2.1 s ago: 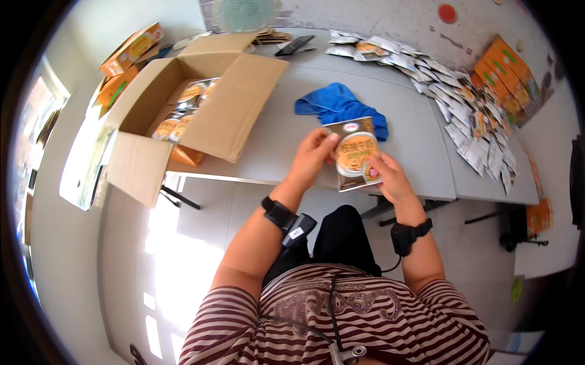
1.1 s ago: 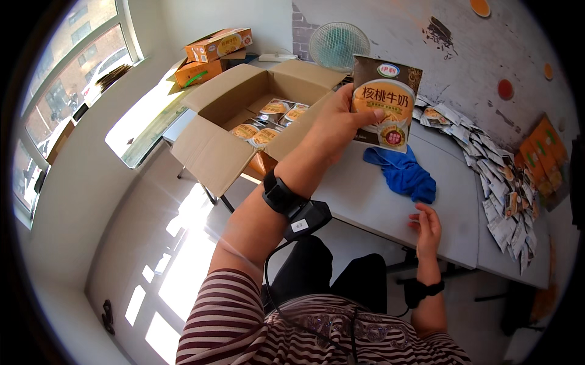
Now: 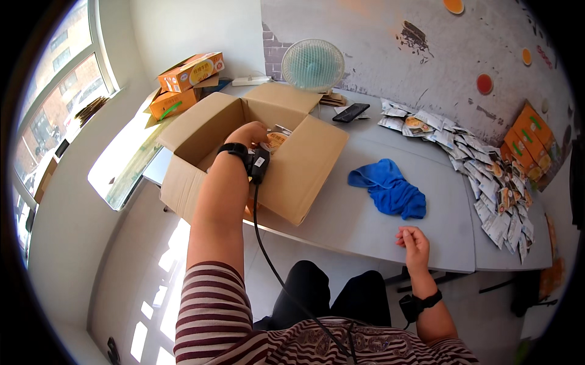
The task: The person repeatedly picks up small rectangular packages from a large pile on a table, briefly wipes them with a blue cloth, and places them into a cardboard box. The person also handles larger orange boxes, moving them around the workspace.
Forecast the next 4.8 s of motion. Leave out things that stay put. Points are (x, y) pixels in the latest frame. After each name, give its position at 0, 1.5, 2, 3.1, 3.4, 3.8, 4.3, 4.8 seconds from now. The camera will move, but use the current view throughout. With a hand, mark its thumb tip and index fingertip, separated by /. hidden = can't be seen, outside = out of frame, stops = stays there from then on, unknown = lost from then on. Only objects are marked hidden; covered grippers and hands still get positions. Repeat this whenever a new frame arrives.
brown and orange walnut milk pouch: (275, 139) hidden hidden (253, 137) stops
brown and orange walnut milk pouch: (505, 198) (505, 198) (501, 196) (439, 197) (404, 213) (398, 215) (383, 230) (398, 224)
left hand: (269, 141)/(268, 134) (373, 208)/(377, 208) (378, 212)/(380, 213) (381, 206)/(386, 215) (374, 202)/(380, 219) (364, 196)/(372, 210) (356, 192)/(369, 203) (394, 225)/(391, 215)
right hand: (406, 231)/(400, 230) (479, 198)/(474, 194) (495, 201)/(492, 198) (453, 209)/(447, 202) (421, 220)/(415, 212) (414, 225)/(406, 221) (391, 238)/(386, 227) (400, 230)/(398, 218)

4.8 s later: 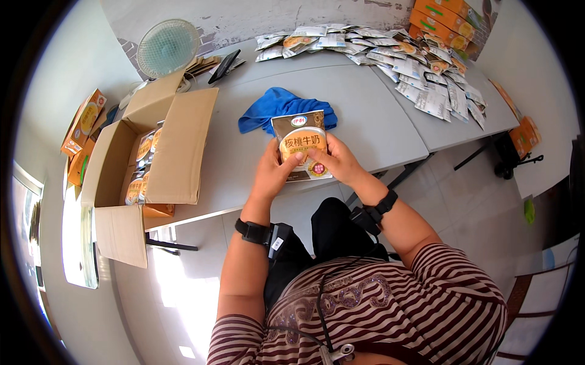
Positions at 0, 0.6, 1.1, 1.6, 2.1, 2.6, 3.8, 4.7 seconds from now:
brown and orange walnut milk pouch: (303, 146) (309, 159) (294, 146) (301, 142) (274, 125) (117, 140) (134, 186) (134, 186)
left hand: (300, 149)/(296, 141) (308, 166)/(304, 149) (293, 149)/(288, 138) (300, 149)/(290, 133) (270, 130)/(262, 110) (118, 141)/(108, 125) (126, 163)/(123, 154) (279, 145)/(284, 140)
right hand: (311, 151)/(306, 140) (334, 124)/(318, 138) (310, 144)/(305, 150) (312, 149)/(306, 142) (334, 131)/(317, 136) (327, 135)/(314, 141) (307, 145)/(298, 149) (329, 132)/(318, 134)

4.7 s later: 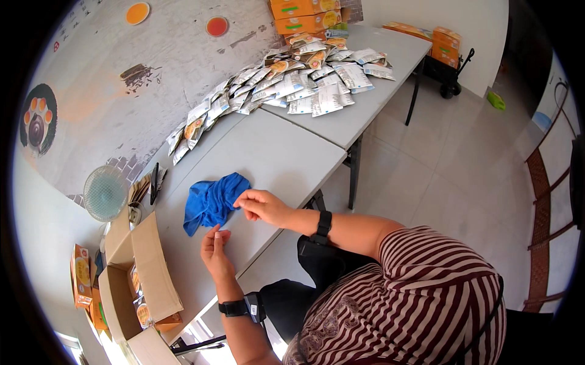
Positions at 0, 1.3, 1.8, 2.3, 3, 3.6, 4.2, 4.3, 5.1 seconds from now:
brown and orange walnut milk pouch: (327, 99) (289, 111) (230, 210) (245, 228) (226, 223) (235, 215) (231, 206) (234, 204) (113, 268)
left hand: (217, 233)/(219, 226) (220, 232)/(223, 227) (213, 233)/(229, 225) (211, 234)/(228, 231) (200, 236)/(215, 228) (224, 234)/(229, 227) (235, 230)/(232, 217) (236, 227)/(233, 213) (118, 276)/(119, 272)
right hand: (242, 202)/(237, 208) (285, 84)/(290, 81) (237, 175)/(236, 176) (241, 190)/(235, 202) (241, 190)/(237, 207) (242, 199)/(237, 204) (246, 194)/(240, 194) (251, 188)/(243, 189) (246, 197)/(240, 203)

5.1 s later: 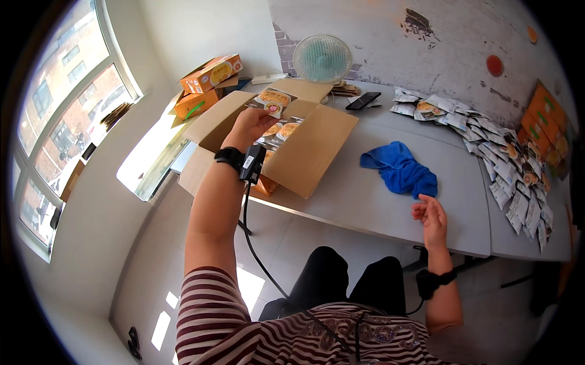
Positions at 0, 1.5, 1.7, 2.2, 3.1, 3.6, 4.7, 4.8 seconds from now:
brown and orange walnut milk pouch: (271, 101) hidden hidden hidden (273, 127) stops
brown and orange walnut milk pouch: (518, 206) (518, 206) (518, 206) (518, 206) (518, 206) (524, 204) (481, 207) (483, 206)
milk pouch with white printed back: (515, 222) (515, 222) (515, 222) (515, 222) (515, 222) (514, 209) (475, 198) (472, 200)
left hand: (268, 110)/(271, 108) (278, 100)/(280, 98) (306, 96)/(312, 92) (398, 192)/(403, 188) (393, 195)/(398, 192) (393, 194)/(398, 191) (395, 196)/(400, 192) (398, 199)/(402, 192)
right hand: (434, 201)/(421, 197) (417, 197)/(407, 193) (413, 196)/(403, 194) (429, 200)/(417, 197) (522, 220)/(522, 227) (516, 212)/(513, 217) (467, 196)/(459, 198) (467, 195)/(460, 198)

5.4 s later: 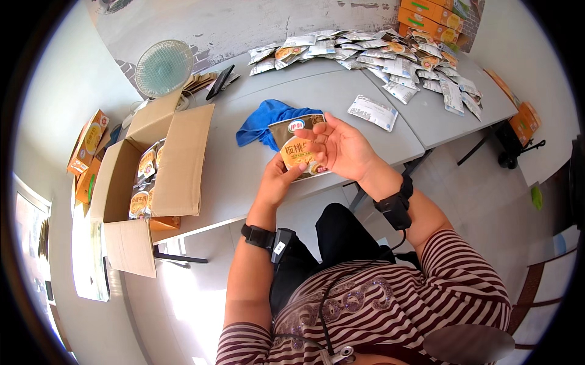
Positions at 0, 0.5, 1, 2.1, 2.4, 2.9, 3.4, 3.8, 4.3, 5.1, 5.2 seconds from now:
brown and orange walnut milk pouch: (302, 147) (290, 141) (293, 155) (298, 147) (298, 152) (301, 150) (247, 126) (134, 119) (157, 145) (159, 153) (159, 153)
left hand: (305, 163)/(303, 148) (292, 154)/(294, 142) (265, 146)/(283, 139) (269, 148)/(286, 139) (265, 147)/(284, 141) (284, 150)/(295, 142) (236, 134)/(243, 123) (127, 128)/(134, 123) (150, 149)/(153, 147) (145, 164)/(149, 172) (146, 166)/(149, 173)
right hand: (330, 115)/(322, 129) (304, 155)/(304, 154) (313, 158)/(306, 151) (328, 135)/(321, 143) (331, 134)/(321, 137) (337, 131)/(331, 133) (345, 124)/(329, 126) (336, 130)/(325, 130) (330, 134)/(321, 133) (328, 137)/(319, 136) (328, 138)/(320, 138)

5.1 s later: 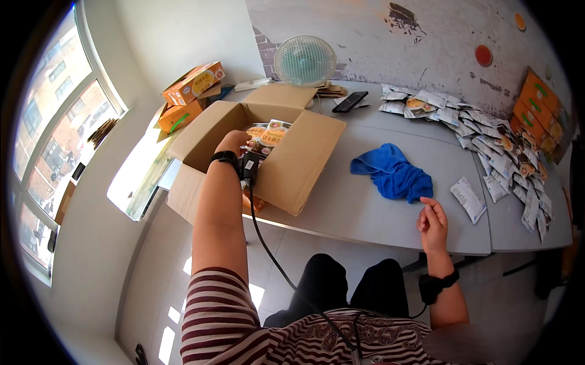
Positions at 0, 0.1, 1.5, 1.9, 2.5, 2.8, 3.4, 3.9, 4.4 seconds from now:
brown and orange walnut milk pouch: (495, 188) (495, 188) (495, 188) (495, 188) (492, 183) (495, 185) (500, 186) (448, 184) (395, 192)
left hand: (251, 135)/(250, 144) (252, 138)/(251, 145) (378, 191)/(382, 192) (381, 198)/(385, 198) (382, 198)/(385, 198) (384, 198)/(386, 198) (387, 199)/(391, 200) (390, 198)/(395, 201) (389, 196)/(394, 192)
right hand: (429, 205)/(422, 201) (429, 206)/(423, 202) (424, 204)/(416, 200) (469, 189)/(470, 188) (489, 198)/(488, 195) (490, 200)/(489, 199) (512, 176)/(515, 174) (475, 159)/(470, 163) (427, 178)/(413, 182)

